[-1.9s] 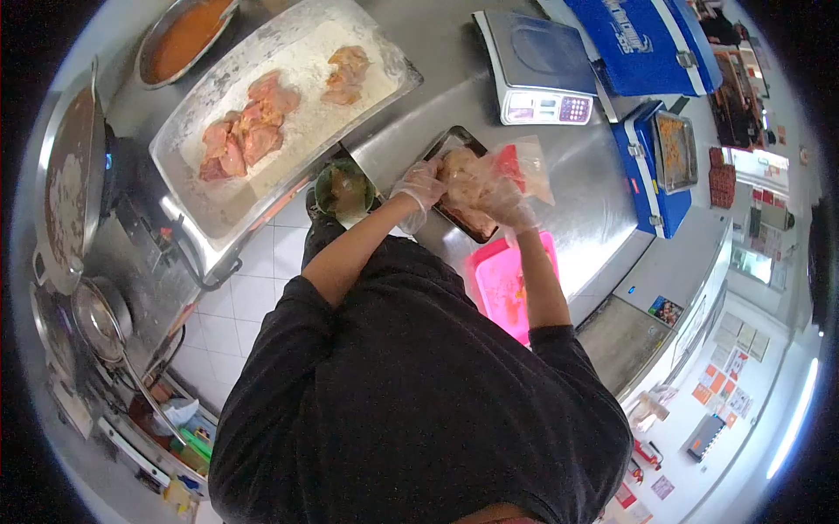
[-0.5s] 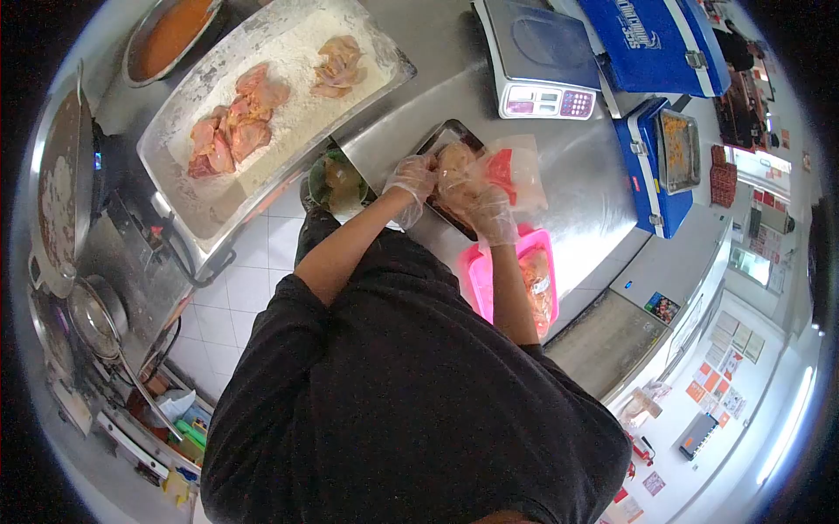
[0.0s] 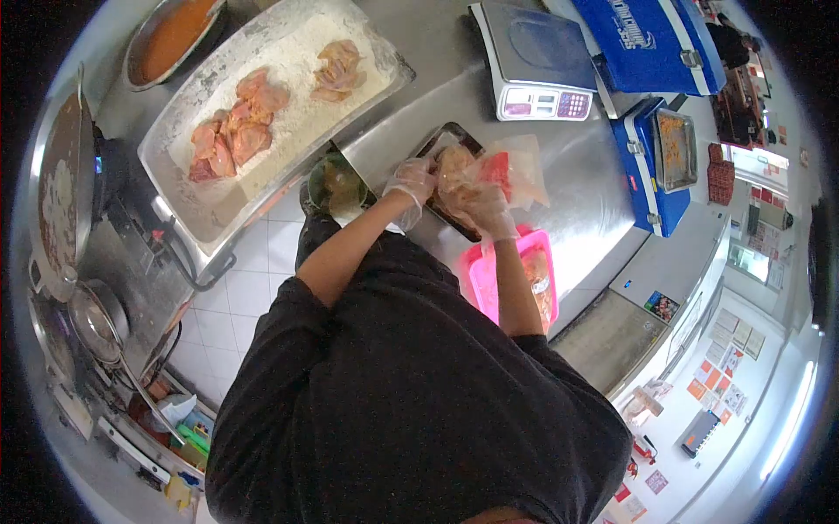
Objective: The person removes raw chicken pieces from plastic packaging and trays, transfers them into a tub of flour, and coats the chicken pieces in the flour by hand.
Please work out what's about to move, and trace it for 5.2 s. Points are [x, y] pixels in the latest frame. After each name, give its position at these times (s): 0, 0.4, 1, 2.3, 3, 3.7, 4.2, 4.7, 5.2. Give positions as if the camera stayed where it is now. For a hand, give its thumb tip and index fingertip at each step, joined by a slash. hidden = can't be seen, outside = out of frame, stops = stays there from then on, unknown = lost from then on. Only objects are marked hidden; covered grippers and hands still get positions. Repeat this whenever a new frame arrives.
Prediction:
small yellowish chicken piece: hidden hidden hidden [456, 173] [405, 109] hidden hidden hidden hidden
left hand: [435, 175]/[431, 170] [438, 176]/[434, 166] [444, 160]/[447, 165] [443, 161]/[439, 177] [433, 158]/[439, 178] [444, 159]/[450, 167] [447, 165]/[451, 172] [444, 168]/[448, 176] [440, 159]/[445, 169]
right hand: [465, 201]/[465, 199] [490, 173]/[494, 168] [506, 197]/[511, 185] [455, 193]/[463, 190] [427, 126]/[424, 109] [467, 190]/[465, 185] [479, 185]/[483, 173] [454, 186]/[449, 169] [478, 175]/[477, 164]

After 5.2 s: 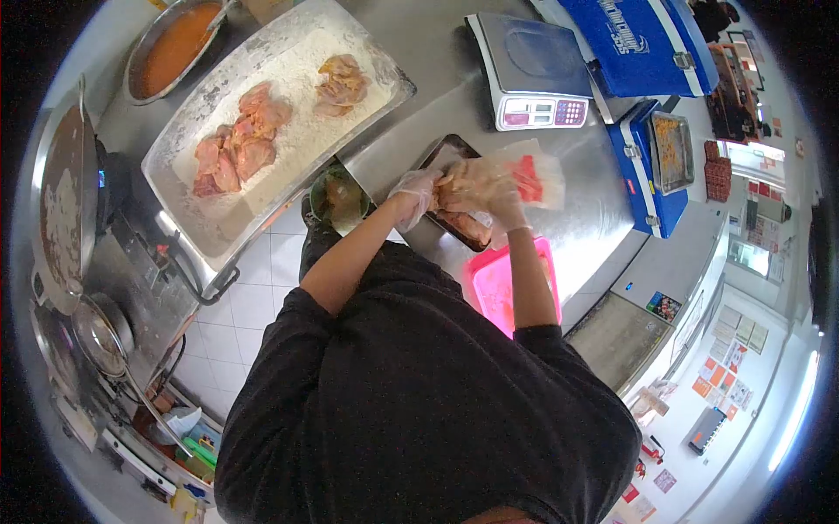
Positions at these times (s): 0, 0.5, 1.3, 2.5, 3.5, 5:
clear plastic chicken bag with red label: [505, 183] [505, 199] [486, 188] [486, 188] [486, 188] [514, 192]
handful of yellowish chicken pieces: [443, 186] [436, 178] [426, 140] [353, 105] [312, 99] [336, 89]
left hand: [442, 171]/[447, 181] [443, 155]/[454, 170] [423, 119]/[434, 119] [307, 102]/[329, 82] [270, 107]/[276, 95] [424, 190]/[435, 198]
right hand: [479, 186]/[479, 175] [526, 229]/[533, 224] [464, 128]/[451, 122] [376, 85]/[365, 69] [393, 104]/[393, 85] [494, 229]/[492, 223]

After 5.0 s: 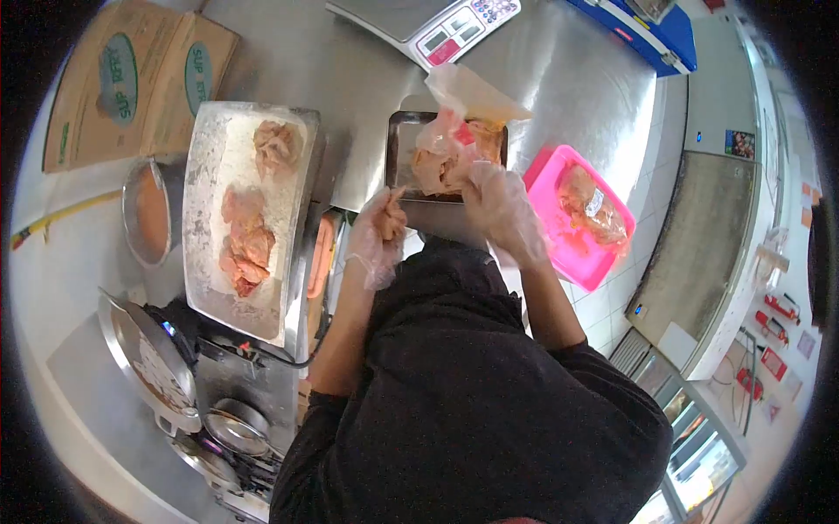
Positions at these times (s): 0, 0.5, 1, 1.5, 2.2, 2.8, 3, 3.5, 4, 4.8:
clear plastic chicken bag with red label: [454, 141] [461, 133] [424, 145] [396, 168] [434, 146] [465, 120] [459, 132] [430, 128] stops
pile of large pink chicken pieces: [246, 241] [246, 241] [246, 241] [246, 241] [246, 241] [246, 241] [246, 241] [246, 241] [246, 241] [226, 250]
small bunch of pale chicken pieces: hidden [437, 164] [435, 183] [293, 154] [295, 149] [295, 149] [295, 149] [295, 149] hidden hidden
left hand: [380, 195]/[398, 194] [412, 167]/[415, 164] [388, 168]/[403, 162] [288, 166]/[282, 167] [263, 256]/[275, 248] [420, 190]/[411, 180] [412, 196]/[410, 190] [250, 302]/[257, 294] [281, 253]/[287, 247] [219, 290]/[222, 277]
right hand: [459, 193]/[456, 186] [444, 174]/[432, 161] [458, 181]/[454, 171] [393, 207]/[388, 191] [456, 173]/[459, 169] [466, 136]/[468, 132] [461, 153]/[466, 151] [257, 235]/[262, 225] [296, 188]/[304, 183] [200, 223]/[215, 212]

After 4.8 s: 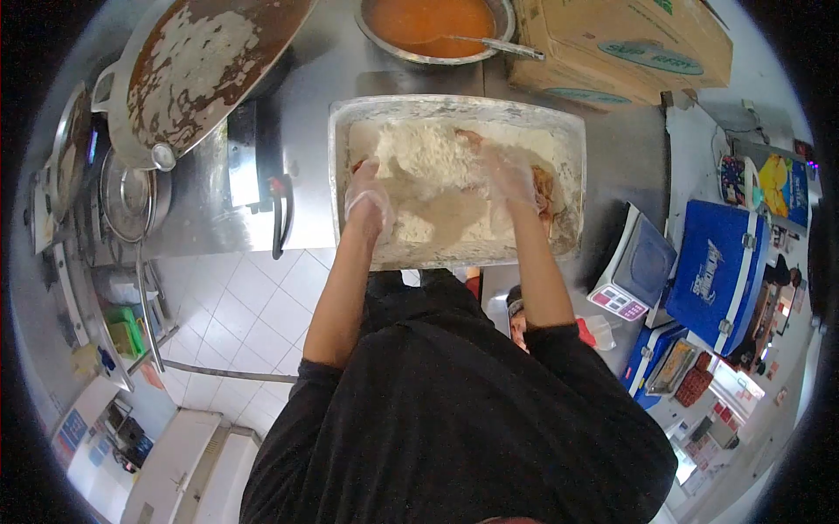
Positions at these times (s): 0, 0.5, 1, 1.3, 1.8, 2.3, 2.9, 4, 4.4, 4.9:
pile of large pink chicken pieces: [426, 157] [431, 172] [421, 169] [429, 174] [418, 205] [397, 187] [419, 211] [454, 220] [468, 224] [403, 180]
left hand: [381, 160]/[395, 159] [418, 123]/[400, 127] [397, 148]/[394, 148] [407, 117]/[411, 134] [397, 184]/[386, 185] [378, 141]/[370, 140] [423, 165]/[414, 161] [518, 235]/[506, 228] [425, 190]/[429, 187] [393, 145]/[396, 151]
right hand: [482, 145]/[480, 148] [433, 135]/[425, 131] [432, 137]/[435, 122] [422, 130]/[419, 124] [438, 170]/[455, 164] [411, 141]/[422, 138] [422, 137]/[429, 133] [533, 204]/[531, 191] [458, 200]/[460, 193] [412, 166]/[413, 160]

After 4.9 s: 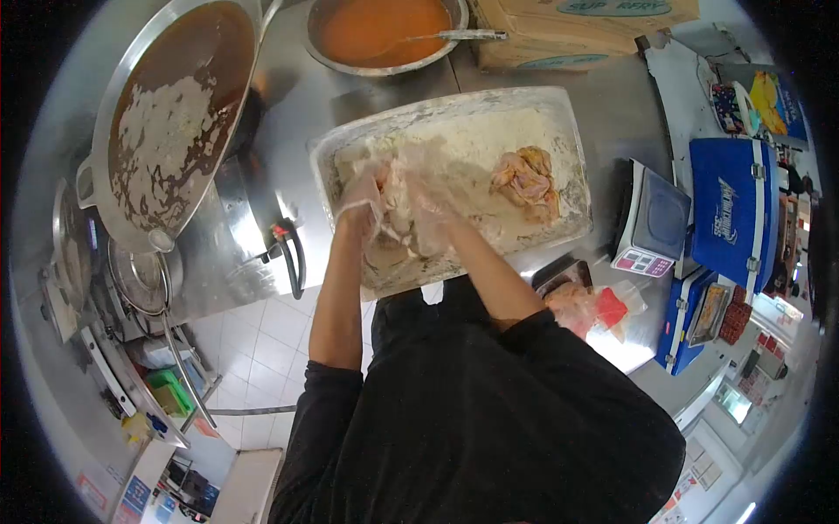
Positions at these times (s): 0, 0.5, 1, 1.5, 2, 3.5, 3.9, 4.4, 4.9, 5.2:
pile of large pink chicken pieces: [396, 203] [414, 182] [414, 182] [414, 182] [397, 184] [403, 189] [398, 171] [391, 174] [405, 170] [397, 162]
left hand: [379, 167]/[385, 170] [385, 215]/[367, 207] [383, 222]/[374, 214] [388, 208]/[395, 211] [369, 193]/[386, 189] [379, 152]/[393, 160] [374, 144]/[365, 148] [380, 167]/[396, 169] [375, 147]/[370, 148] [351, 109]/[370, 121]
right hand: [404, 182]/[404, 174] [481, 210]/[495, 204] [482, 176]/[486, 171] [487, 204]/[493, 206] [452, 187]/[437, 189] [405, 173]/[393, 155] [395, 138]/[402, 119] [408, 188]/[418, 132] [419, 134]/[422, 126] [392, 130]/[383, 121]

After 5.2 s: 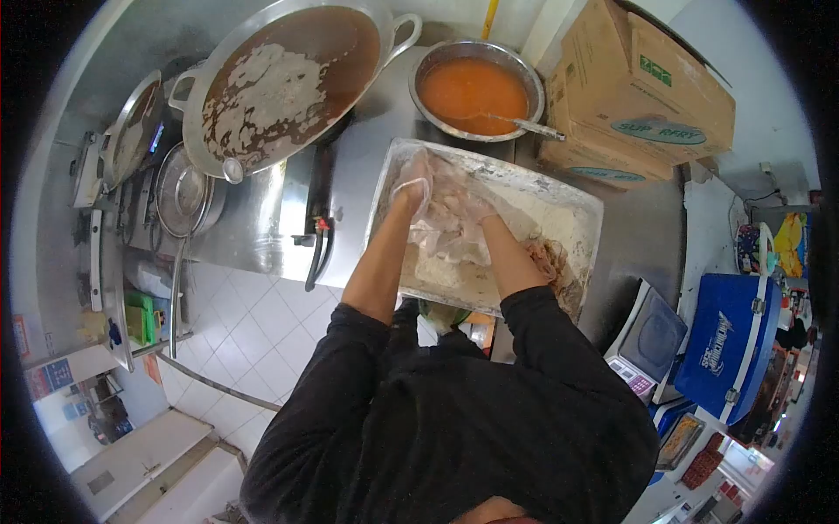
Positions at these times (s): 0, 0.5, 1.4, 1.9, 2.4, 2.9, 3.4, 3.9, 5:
pile of large pink chicken pieces: [443, 210] [445, 228] [427, 218] [425, 215] [451, 221] [437, 205] [447, 207] [450, 201] [427, 200]
left hand: [425, 153]/[434, 169] [407, 196]/[421, 204] [427, 205]/[435, 210] [392, 189]/[415, 188] [411, 202]/[430, 203] [425, 201]/[424, 194] [446, 213]/[444, 197] [442, 242]/[420, 220] [413, 211]/[414, 205]
right hand: [449, 184]/[444, 175] [457, 201]/[460, 198] [431, 216]/[440, 197] [401, 192]/[407, 180] [467, 185]/[445, 193] [443, 225]/[445, 211] [455, 224]/[456, 221] [485, 207]/[502, 203] [465, 204]/[457, 177]

